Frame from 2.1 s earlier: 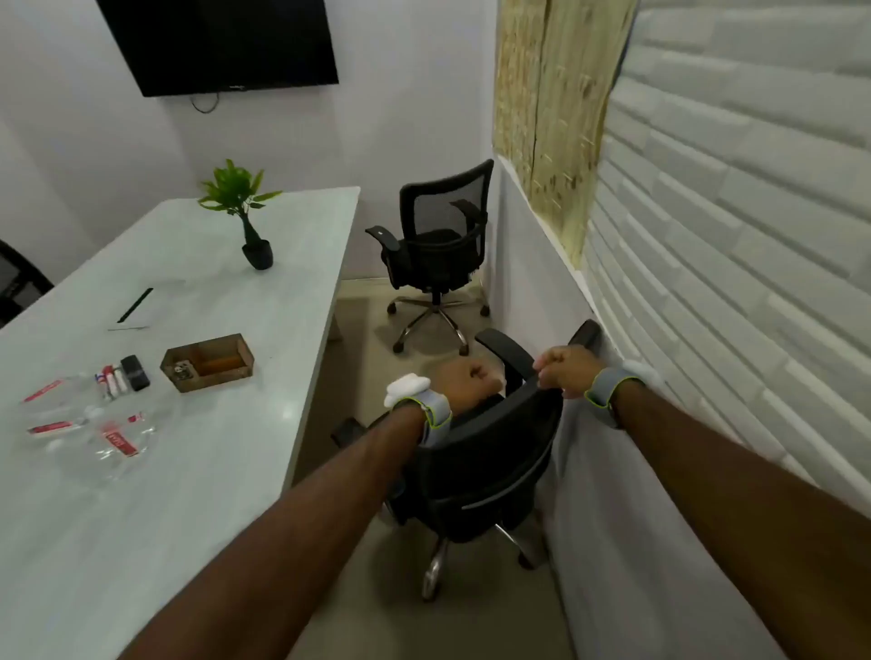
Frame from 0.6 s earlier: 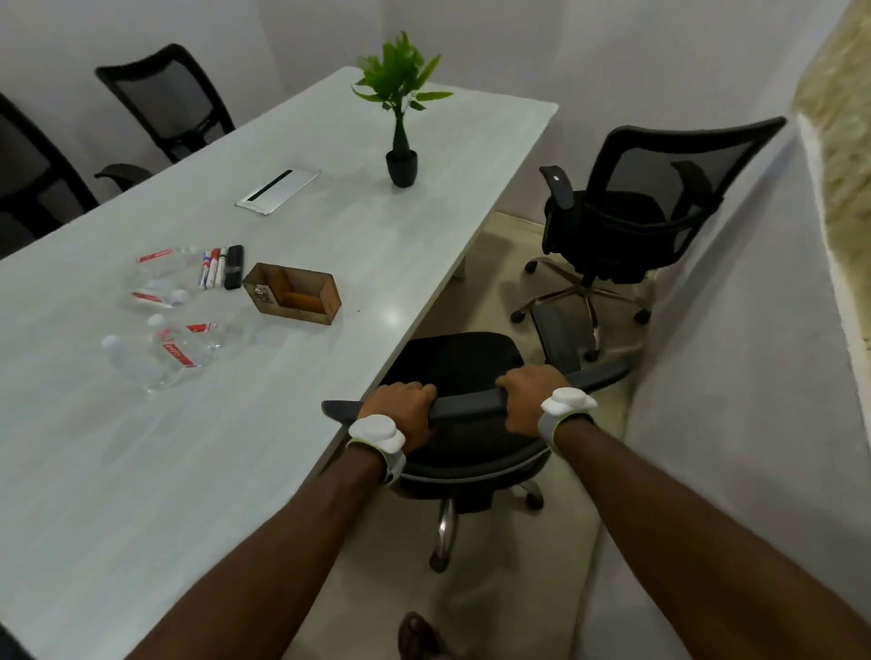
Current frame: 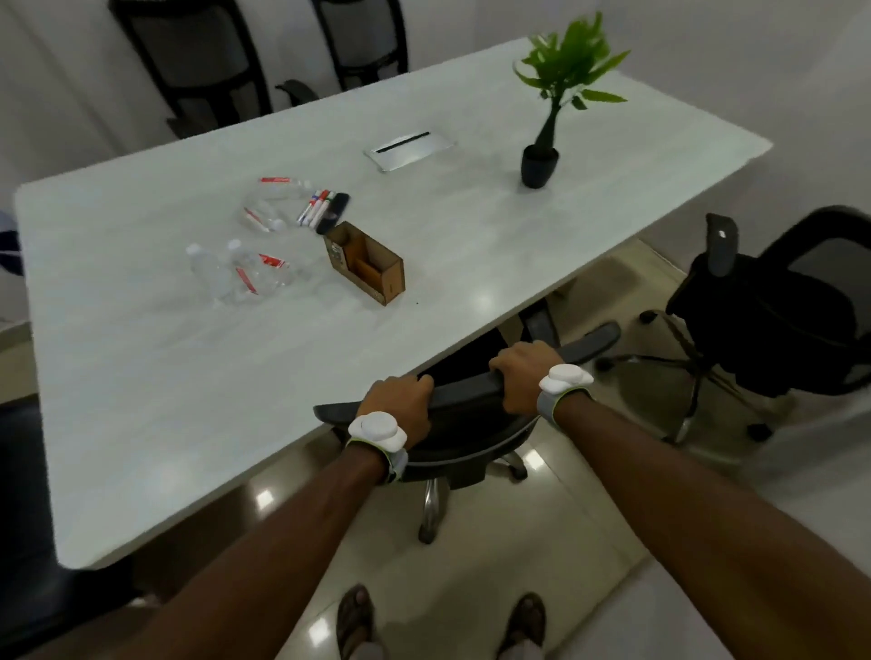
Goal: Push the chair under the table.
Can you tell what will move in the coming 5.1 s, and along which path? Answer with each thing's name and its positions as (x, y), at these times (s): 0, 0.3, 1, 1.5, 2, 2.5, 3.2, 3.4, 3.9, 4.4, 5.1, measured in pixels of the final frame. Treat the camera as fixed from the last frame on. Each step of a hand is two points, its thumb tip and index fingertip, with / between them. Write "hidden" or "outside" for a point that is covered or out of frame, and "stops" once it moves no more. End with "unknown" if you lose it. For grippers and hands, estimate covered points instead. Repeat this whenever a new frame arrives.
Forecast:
black mesh office chair: (460, 415) (458, 396) (490, 364) stops
black mesh office chair: (769, 313) (769, 313) (769, 313) (769, 313) (815, 315) (789, 326) (701, 328) (681, 324) (648, 316) (653, 289) (632, 283)
left hand: (425, 415)/(421, 392) (431, 394)/(417, 379) (595, 285)/(582, 268) (851, 261)/(847, 249) outside (837, 257)/(842, 251) (741, 288)/(742, 280) (729, 290)/(728, 280) (694, 277)/(690, 268) (703, 241)/(703, 235) (682, 237)/(677, 227)
right hand: (508, 396)/(496, 379) (495, 361)/(485, 350) (613, 298)/(604, 246) outside outside outside (819, 309)/(812, 298) (805, 299)/(791, 287) (758, 275)/(735, 263) (752, 229)/(734, 221) (730, 217)/(719, 213)

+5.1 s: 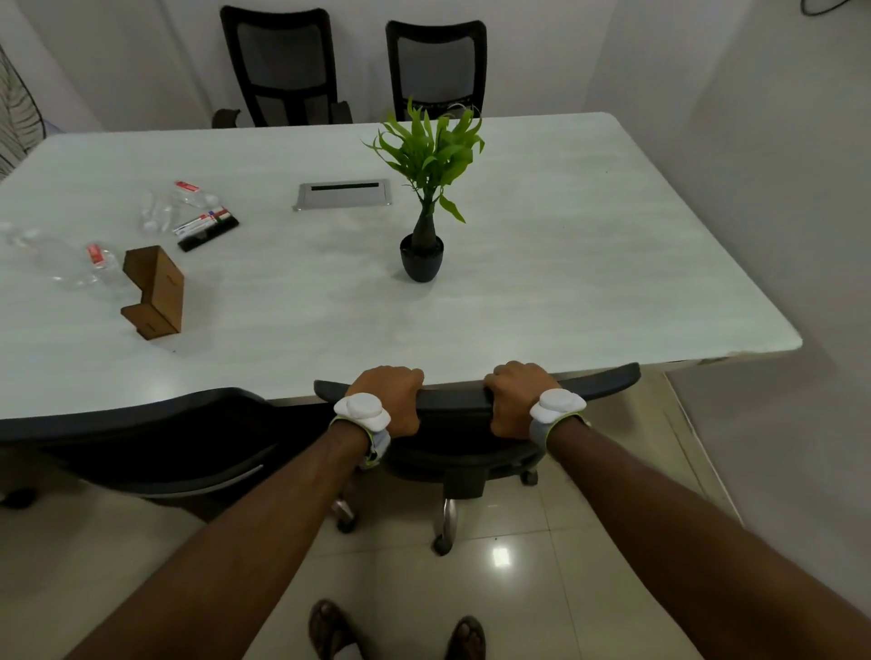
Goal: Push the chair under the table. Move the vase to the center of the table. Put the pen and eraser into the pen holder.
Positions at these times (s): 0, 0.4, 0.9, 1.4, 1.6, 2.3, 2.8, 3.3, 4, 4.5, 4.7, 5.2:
black mesh office chair: (463, 429) (472, 419) (480, 419) (480, 419) (480, 419) hidden hidden hidden hidden hidden hidden hidden
green plant in black vase: (426, 210) (426, 210) (426, 210) (426, 210) (426, 210) (346, 167) (341, 158) stops
wooden pen holder: (152, 291) (152, 291) (152, 291) (152, 291) (152, 291) (152, 291) (152, 291) (152, 291) (161, 298) (230, 287) (259, 272) (258, 281)
left hand: (410, 409)/(406, 394) (431, 403)/(419, 387) (366, 319)/(357, 319) (360, 279)/(355, 267) (386, 267)/(380, 249) (340, 225)/(331, 205) (334, 220)/(321, 202) (238, 242)/(230, 233) (128, 307)/(125, 306) (207, 297)/(214, 283) (190, 261)/(197, 253) (210, 235)/(196, 219)
right hand: (497, 413)/(498, 399) (505, 402)/(506, 384) (436, 322)/(434, 317) (419, 274)/(435, 250) (421, 268)/(450, 244) (344, 214)/(358, 195) (353, 218)/(370, 194) (271, 244)/(284, 236) (134, 298)/(158, 294) (235, 259)/(237, 263) (266, 241)/(265, 246) (254, 221)/(253, 226)

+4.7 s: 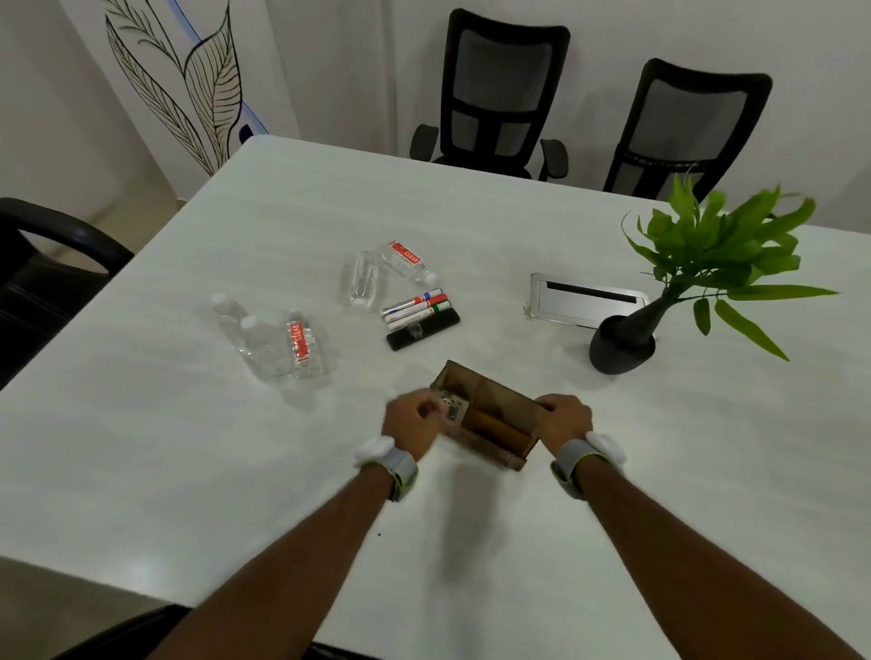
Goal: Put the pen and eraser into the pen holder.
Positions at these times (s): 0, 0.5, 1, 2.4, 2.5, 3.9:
bunch of whiteboard markers: (415, 308) (429, 301) (435, 311) (493, 316) (498, 321) (452, 372)
black whiteboard eraser: (423, 328) (439, 320) (445, 333) (507, 341) (514, 345) (489, 409)
left hand: (432, 413)/(444, 405) (430, 335)/(414, 304) (439, 356)/(418, 323) (518, 378)/(506, 349) (524, 381)/(506, 352) (466, 389)/(464, 366)
right hand: (536, 408)/(526, 405) (521, 365)/(517, 373) (501, 358)/(497, 365) (493, 356)/(505, 334) (498, 358)/(509, 341) (476, 377)/(471, 350)

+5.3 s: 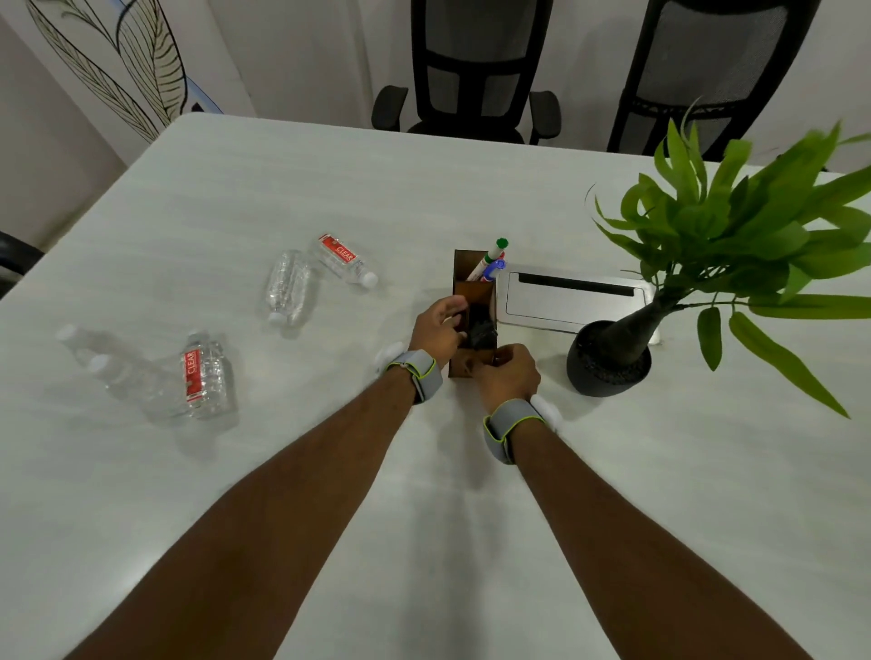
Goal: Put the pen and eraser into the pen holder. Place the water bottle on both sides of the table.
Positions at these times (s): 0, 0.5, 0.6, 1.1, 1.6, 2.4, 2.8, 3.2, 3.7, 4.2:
clear water bottle with red label: (204, 374) (204, 374) (204, 374) (204, 374) (204, 374) (204, 374) (204, 374) (207, 374) (295, 477) (447, 630)
clear water bottle with red label: (139, 386) (139, 386) (139, 386) (139, 386) (139, 386) (139, 386) (139, 386) (133, 384) (159, 411) (299, 571)
left hand: (452, 340)/(460, 309) (451, 332)/(460, 301) (446, 327)/(450, 300) (355, 398)/(357, 386) outside outside (31, 436)/(34, 384) (103, 387)/(123, 362) (133, 415)/(154, 397) (288, 599)/(303, 557)
right hand: (468, 359)/(492, 358) (475, 359)/(492, 352) (471, 359)/(495, 352) (387, 396)/(409, 392) outside (15, 558)/(4, 569) (151, 445)/(165, 432) (177, 403)/(198, 373) (264, 522)/(304, 491) outside/(444, 598)

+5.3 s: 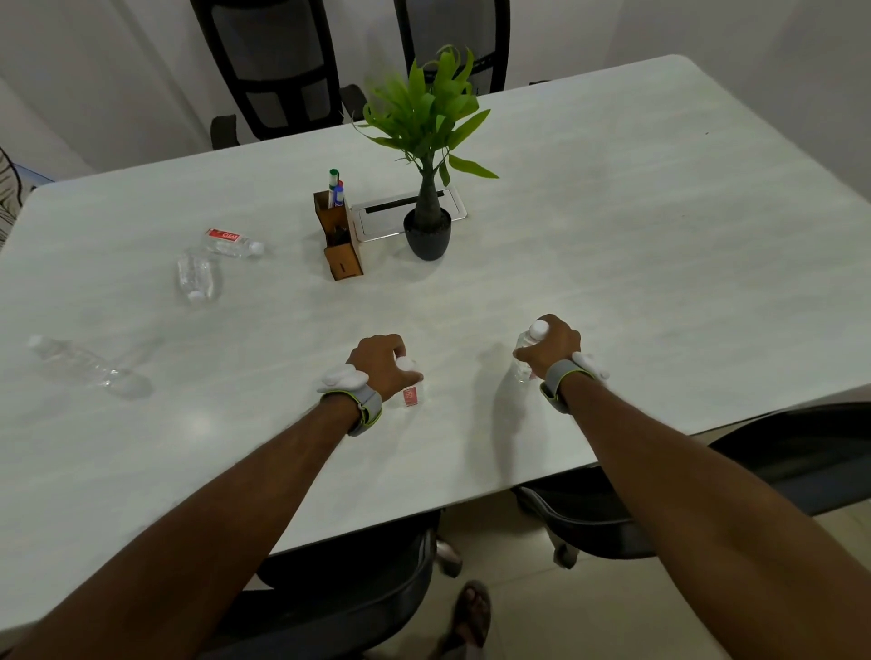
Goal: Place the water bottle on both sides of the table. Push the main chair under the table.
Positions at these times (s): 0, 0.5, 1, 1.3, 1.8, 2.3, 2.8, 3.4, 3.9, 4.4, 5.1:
left hand: (420, 376)/(403, 365) (428, 379)/(402, 359) (279, 375)/(251, 367) (36, 458)/(20, 459) outside outside outside outside outside outside outside
right hand: (517, 352)/(531, 336) (504, 339)/(543, 315) (356, 309)/(381, 296) (137, 377)/(161, 377) outside outside outside outside outside outside outside

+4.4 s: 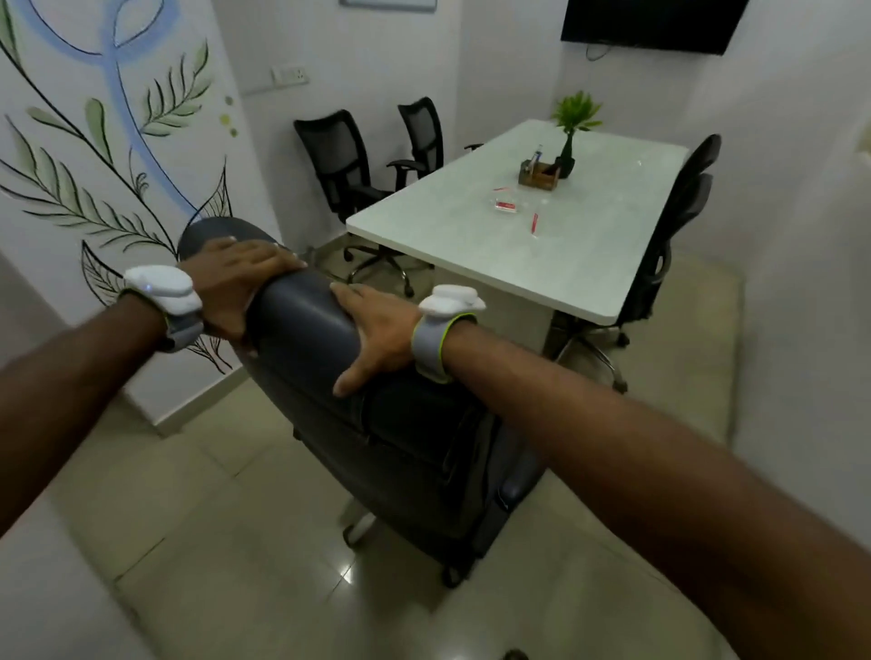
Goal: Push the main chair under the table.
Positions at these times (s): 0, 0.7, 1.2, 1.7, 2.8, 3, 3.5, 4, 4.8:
black leather executive chair: (367, 401) (427, 403) (445, 373) (494, 335) (482, 286) (461, 281) (433, 275) (427, 268) (370, 202)
left hand: (258, 363)/(303, 271) (406, 395)/(419, 286) (436, 344)/(449, 254) (506, 297)/(514, 227) (463, 224)/(484, 172) (429, 219)/(448, 168) (398, 219)/(413, 167) (384, 210)/(398, 161) (286, 124)/(284, 132)
right hand: (331, 395)/(338, 285) (491, 398)/(476, 292) (505, 347)/(500, 258) (560, 301)/(556, 231) (508, 231)/(516, 189) (468, 226)/(480, 187) (435, 222)/(448, 183) (421, 179)/(435, 175) (320, 107)/(328, 109)

